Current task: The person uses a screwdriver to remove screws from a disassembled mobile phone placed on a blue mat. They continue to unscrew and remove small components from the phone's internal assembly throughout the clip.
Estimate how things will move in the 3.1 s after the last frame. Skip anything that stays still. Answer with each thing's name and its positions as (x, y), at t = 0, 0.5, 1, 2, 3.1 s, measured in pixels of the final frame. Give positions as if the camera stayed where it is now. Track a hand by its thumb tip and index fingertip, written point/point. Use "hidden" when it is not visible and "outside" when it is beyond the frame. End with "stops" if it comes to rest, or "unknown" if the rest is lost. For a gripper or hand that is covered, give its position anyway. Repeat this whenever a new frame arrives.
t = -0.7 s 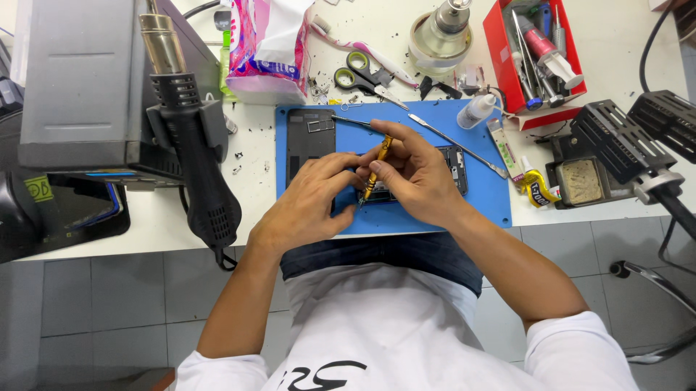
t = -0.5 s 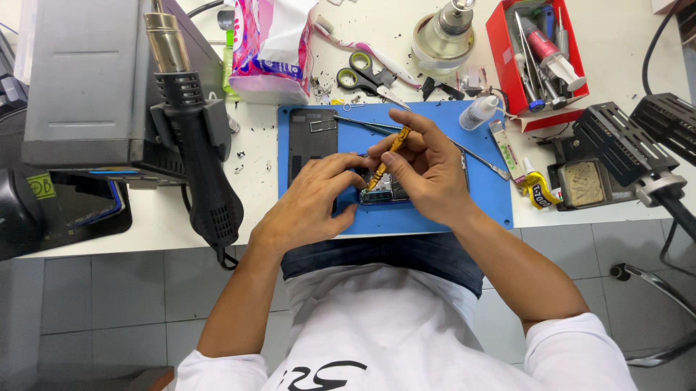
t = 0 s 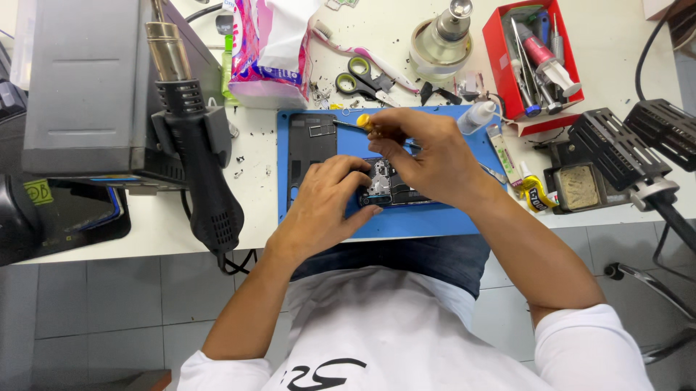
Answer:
yellow precision screwdriver: (372, 128) (316, 136) (335, 148) stops
disassembled black phone: (407, 185) (394, 184) (405, 182) (405, 183) (425, 179)
dark tweezers: (357, 128) (362, 127) (367, 126) (382, 124) (382, 124)
left hand: (372, 210)/(367, 189) (380, 215)/(373, 187) (371, 211)/(372, 185) (397, 221)/(398, 163) (404, 211)/(418, 157)
right hand: (370, 140)/(364, 121) (323, 142)/(323, 134) (364, 138)/(361, 123) (456, 179)/(453, 155) (449, 164)/(449, 150)

